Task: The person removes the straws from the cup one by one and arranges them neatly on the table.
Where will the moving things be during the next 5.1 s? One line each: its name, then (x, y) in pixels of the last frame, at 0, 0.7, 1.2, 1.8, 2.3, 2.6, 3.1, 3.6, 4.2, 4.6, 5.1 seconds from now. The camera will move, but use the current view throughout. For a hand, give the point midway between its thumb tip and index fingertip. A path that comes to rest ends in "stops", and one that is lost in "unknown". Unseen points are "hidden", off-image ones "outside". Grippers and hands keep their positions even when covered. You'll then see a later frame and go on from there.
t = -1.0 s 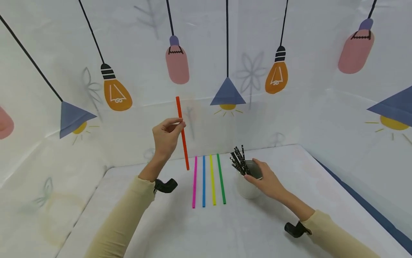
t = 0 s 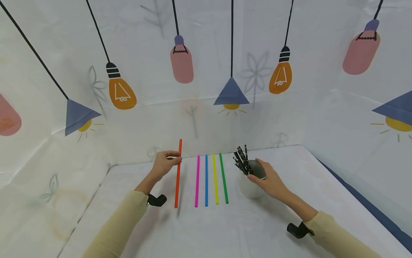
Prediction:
orange straw: (178, 173) (183, 184) (186, 183) (187, 180) stops
left hand: (181, 157) (183, 168) (187, 170) (190, 170) (190, 171) (190, 170) (189, 170) (188, 169) (214, 162) (232, 166) (244, 169)

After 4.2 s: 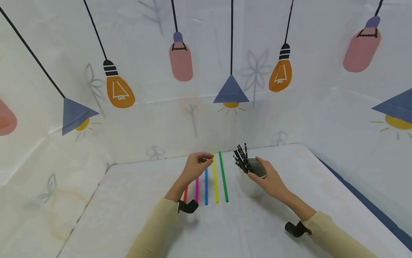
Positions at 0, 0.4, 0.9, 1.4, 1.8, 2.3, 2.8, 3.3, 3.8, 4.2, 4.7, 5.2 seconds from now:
black finely dotted straw: hidden hidden hidden (242, 165) (228, 154) (183, 149) (167, 163) (170, 169) (172, 170) (176, 174) (181, 175) (181, 174)
left hand: (214, 160) (232, 165) (244, 167) (238, 163) (216, 142) (174, 131) (167, 143) (171, 152) (176, 156) (178, 161) (184, 164) (185, 163)

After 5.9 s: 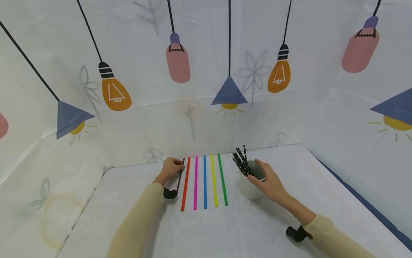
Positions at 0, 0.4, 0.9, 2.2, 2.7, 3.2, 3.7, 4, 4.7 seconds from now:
black finely dotted straw: hidden hidden hidden hidden hidden (243, 168) (232, 157) (220, 147) (191, 153)
left hand: (183, 167) (183, 166) (183, 166) (222, 162) (239, 164) (239, 166) (223, 145) (213, 135) (191, 135)

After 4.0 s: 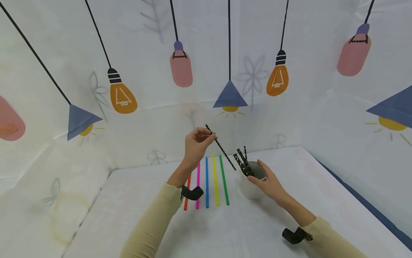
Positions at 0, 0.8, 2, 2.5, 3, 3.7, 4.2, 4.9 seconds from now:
black finely dotted straw: (221, 147) (192, 154) (166, 171) (167, 173) (169, 175) (174, 176) stops
left hand: (214, 136) (193, 136) (168, 161) (169, 164) (171, 167) (177, 169) stops

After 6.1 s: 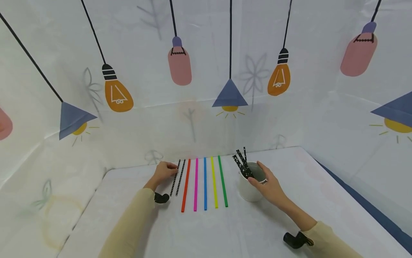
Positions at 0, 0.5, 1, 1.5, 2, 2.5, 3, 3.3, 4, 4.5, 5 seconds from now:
black straw with bold white pattern: hidden hidden hidden hidden hidden hidden (244, 168) (238, 164) (184, 155) (165, 165) (164, 168)
left hand: (177, 171) (176, 169) (192, 161) (220, 162) (240, 166) (245, 171) (243, 168) (233, 157) (180, 140) (167, 150) (165, 156)

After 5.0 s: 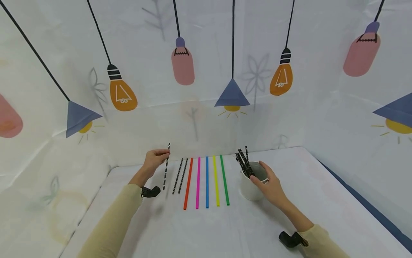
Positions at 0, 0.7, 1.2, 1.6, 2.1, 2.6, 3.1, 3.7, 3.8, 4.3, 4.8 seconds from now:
black straw with bold white pattern: (167, 166) (168, 174) (172, 175) (172, 176) (172, 175) (172, 176) (172, 177) (172, 176) (172, 177) (172, 176) hidden
left hand: (168, 154) (171, 161) (173, 165) (174, 166) (174, 167) (175, 166) (175, 168) (176, 168) (176, 168) (174, 161) (199, 158)

